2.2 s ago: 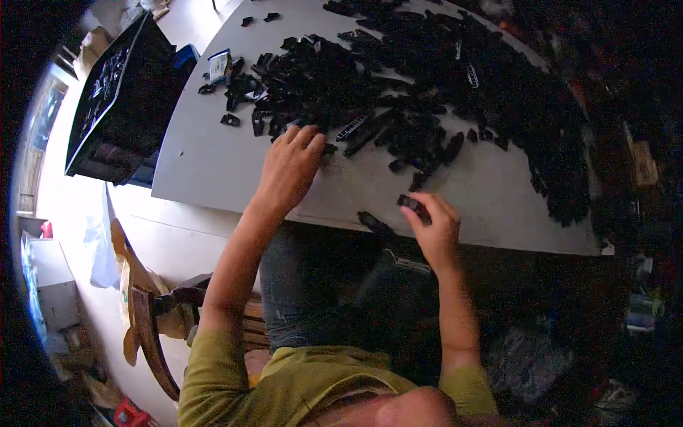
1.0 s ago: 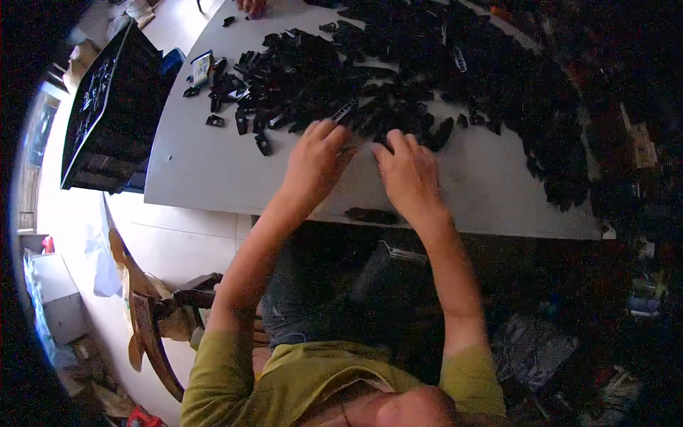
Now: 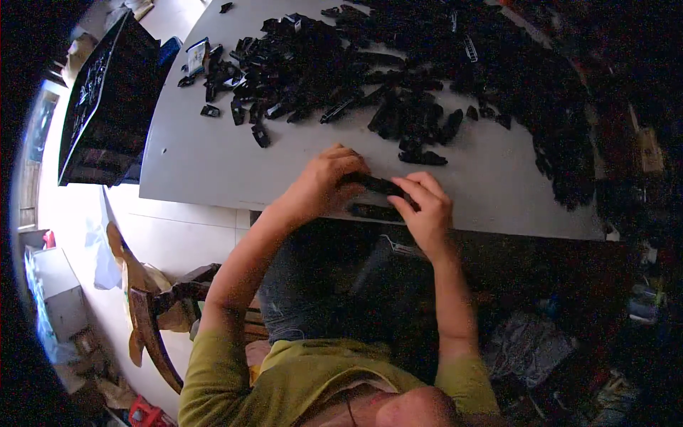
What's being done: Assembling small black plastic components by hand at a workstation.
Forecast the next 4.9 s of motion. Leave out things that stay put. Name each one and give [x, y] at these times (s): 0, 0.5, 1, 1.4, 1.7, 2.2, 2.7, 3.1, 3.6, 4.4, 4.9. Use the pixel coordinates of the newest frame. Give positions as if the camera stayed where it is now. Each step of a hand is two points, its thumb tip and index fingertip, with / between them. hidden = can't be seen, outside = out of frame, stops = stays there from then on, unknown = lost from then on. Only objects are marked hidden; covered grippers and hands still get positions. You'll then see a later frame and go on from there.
long black plastic part: [423, 158] [423, 158] [423, 158] [423, 158] [400, 166] [371, 166] [373, 183] [375, 184] [372, 207] stops
long black plastic part: hidden hidden hidden hidden hidden hidden hidden hidden [340, 112] [368, 177] [377, 185]
small black plastic cap: hidden hidden hidden hidden hidden [413, 151] [405, 195] [412, 198] hidden hidden hidden
small black plastic cap: hidden hidden hidden hidden hidden hidden [399, 141] [399, 141] [401, 144] [403, 179] [413, 194]
left hand: [359, 191]/[364, 173] [362, 195]/[367, 180] [361, 195]/[366, 179] [362, 198]/[369, 181] [379, 197]/[386, 174] [361, 191]/[371, 176] [360, 188]/[363, 174] [361, 192]/[364, 178] [345, 126]/[340, 106] [355, 184]/[361, 169] [361, 191]/[367, 177]
right hand: [393, 197]/[398, 178] [399, 207]/[403, 188] [402, 205]/[407, 189] [388, 199]/[388, 181] [424, 179]/[421, 159] [420, 154]/[416, 140] [399, 199]/[401, 179] [402, 202]/[404, 181] [398, 150]/[403, 136] [400, 184]/[404, 168] [395, 197]/[407, 185]

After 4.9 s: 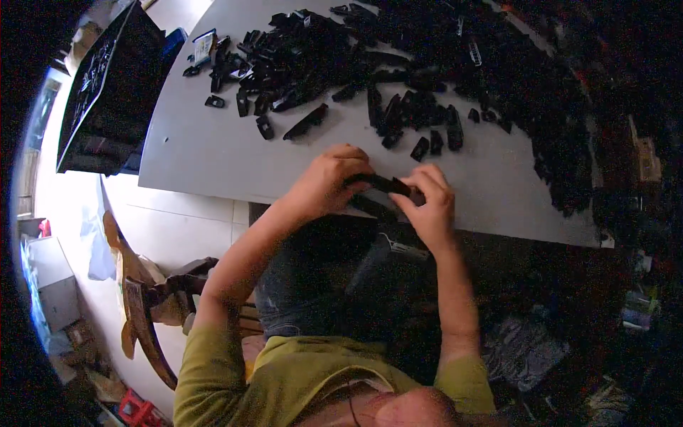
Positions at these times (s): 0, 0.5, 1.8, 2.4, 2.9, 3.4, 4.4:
long black plastic part: [378, 183] [378, 201] [370, 205] [370, 205] [370, 205] hidden hidden
long black plastic part: [375, 106] [375, 106] [375, 106] [381, 161] [368, 170] [373, 207] [373, 207]
long black plastic part: hidden hidden hidden [413, 134] [413, 134] [413, 134] [370, 156]
left hand: [361, 188]/[367, 175] [362, 200]/[367, 185] [357, 162]/[368, 148] [357, 172]/[366, 160] [359, 175]/[365, 161] [393, 151]/[401, 136] [363, 164]/[371, 149]
right hand: [394, 196]/[406, 184] [395, 176]/[415, 172] [394, 166]/[397, 151] [399, 160]/[403, 143] [397, 179]/[399, 159] [436, 163]/[446, 154] [395, 171]/[402, 155]

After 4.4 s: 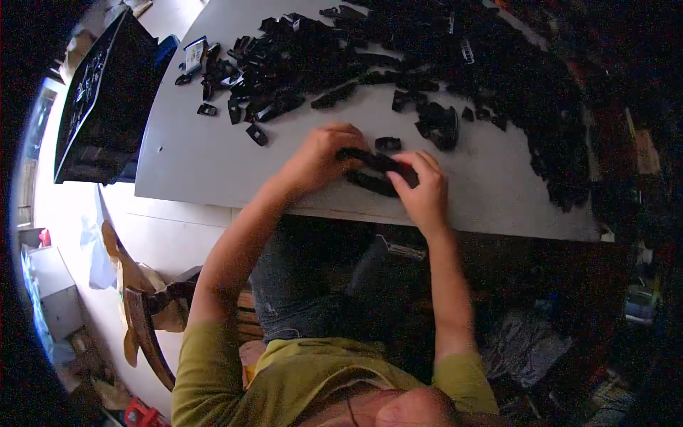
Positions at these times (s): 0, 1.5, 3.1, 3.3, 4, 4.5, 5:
long black plastic part: [365, 158] [373, 185] [373, 185] [373, 185] hidden hidden hidden
long black plastic part: [334, 95] [374, 143] [350, 207] stops
long black plastic part: hidden hidden [349, 135] [375, 144] [364, 183] [366, 197] [366, 197]
small black plastic cap: hidden hidden hidden hidden [429, 146] [434, 149] [421, 174]
left hand: [358, 167]/[366, 150] [372, 158]/[379, 141] [343, 134]/[347, 120] [365, 151]/[374, 130] [353, 175]/[363, 164] [382, 78]/[385, 48] [355, 145]/[369, 125]
right hand: [391, 172]/[398, 156] [393, 159]/[399, 142] [419, 123]/[413, 109] [407, 135]/[405, 122] [387, 168]/[390, 150] [428, 147]/[434, 132] [413, 171]/[423, 158]

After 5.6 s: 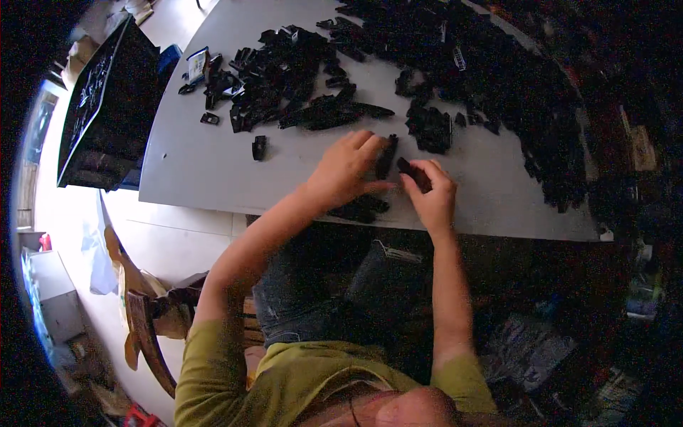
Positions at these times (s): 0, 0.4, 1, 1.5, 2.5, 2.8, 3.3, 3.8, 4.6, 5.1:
long black plastic part: [386, 156] [379, 167] [388, 169] [387, 166] [393, 164] [390, 172] [384, 176] hidden hidden hidden
long black plastic part: [372, 110] [372, 110] [372, 110] [372, 110] [372, 110] [372, 110] [396, 116] [337, 160] [345, 167] [348, 208]
small black plastic cap: hidden hidden [433, 144] [437, 142] [450, 138] [442, 149] [412, 161] [366, 201] [373, 172] hidden
left hand: [382, 173]/[383, 144] [371, 174]/[379, 160] [373, 170]/[376, 161] [376, 158]/[377, 152] [380, 156]/[381, 154] [373, 164]/[377, 157] [386, 122]/[391, 108] [329, 167]/[331, 151] [338, 177]/[341, 161] [321, 144]/[321, 120]
right hand: [405, 174]/[412, 164] [406, 178]/[411, 162] [423, 147]/[429, 140] [426, 140]/[436, 132] [450, 138]/[455, 127] [439, 145]/[445, 137] [407, 159]/[409, 148] [363, 209]/[363, 190] [367, 179]/[367, 158] [421, 143]/[428, 140]

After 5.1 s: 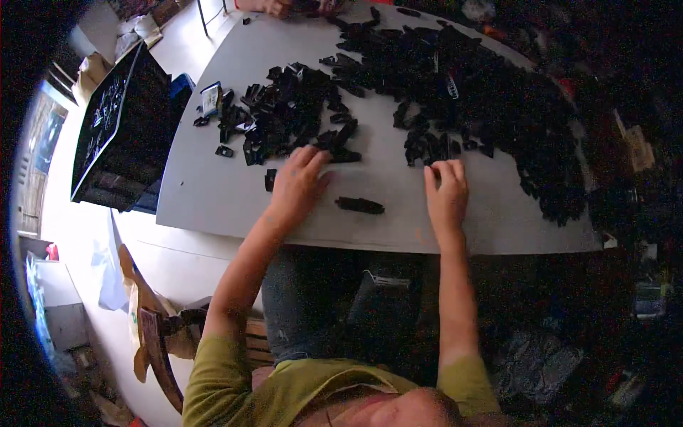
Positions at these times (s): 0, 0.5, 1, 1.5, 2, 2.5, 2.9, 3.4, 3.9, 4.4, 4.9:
long black plastic part: [341, 156] [356, 180] [357, 192] [362, 198] [364, 207] stops
long black plastic part: hidden hidden hidden hidden hidden [323, 166] [363, 190] [366, 194] [365, 199] stops
long black plastic part: hidden hidden hidden hidden hidden [346, 135] [346, 135] [346, 135] [346, 135] [365, 169] [369, 177]
small black plastic cap: hidden [423, 173] [395, 198] [398, 208] hidden hidden hidden hidden hidden hidden hidden
small black plastic cap: hidden hidden hidden hidden hidden [415, 174] [397, 187] [393, 200] hidden hidden hidden
small black plastic cap: hidden hidden hidden hidden hidden hidden [330, 155] [330, 155] [325, 169] [412, 185] [415, 177]
left hand: [328, 178]/[328, 155] [343, 195]/[348, 182] [348, 201]/[352, 188] [355, 209]/[360, 197] [355, 216]/[360, 200] [318, 181]/[320, 158] [359, 199]/[364, 183] [359, 205]/[366, 191] [309, 166]/[313, 157] [362, 180]/[366, 163] [371, 189]/[375, 172]
right hand: [422, 173]/[428, 169] [415, 178]/[421, 168] [390, 204]/[395, 190] [388, 212]/[395, 200] [385, 202]/[394, 192] [413, 177]/[418, 166] [396, 197]/[402, 181] [382, 206]/[385, 192] [333, 173]/[332, 160] [408, 190]/[414, 180] [406, 181]/[413, 172]

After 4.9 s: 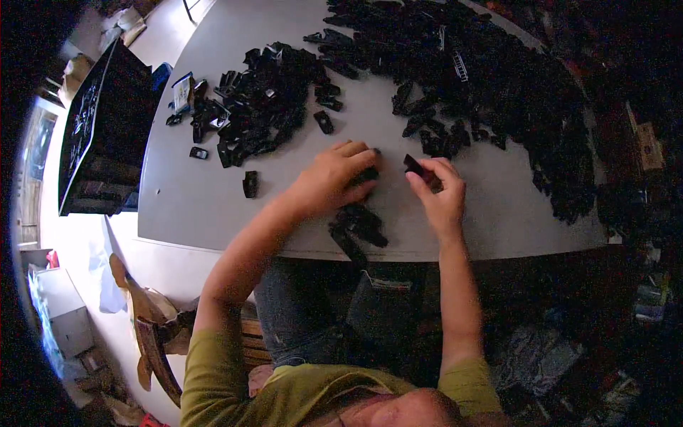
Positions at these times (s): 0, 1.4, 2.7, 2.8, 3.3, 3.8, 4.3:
long black plastic part: hidden [420, 116] [334, 196] [335, 197] [340, 204] [340, 207] [349, 221]
small black plastic cap: hidden hidden [393, 164] [393, 164] [393, 164] [393, 164] [416, 183]
left hand: [368, 185]/[373, 166] [414, 126]/[420, 107] [330, 207]/[337, 190] [330, 208]/[336, 190] [334, 216]/[335, 201] [335, 219]/[339, 202] [404, 131]/[408, 108]
right hand: [409, 174]/[416, 163] [429, 155]/[436, 142] [370, 204]/[369, 180] [367, 207]/[367, 183] [375, 216]/[375, 193] [359, 223]/[361, 197] [401, 177]/[409, 161]

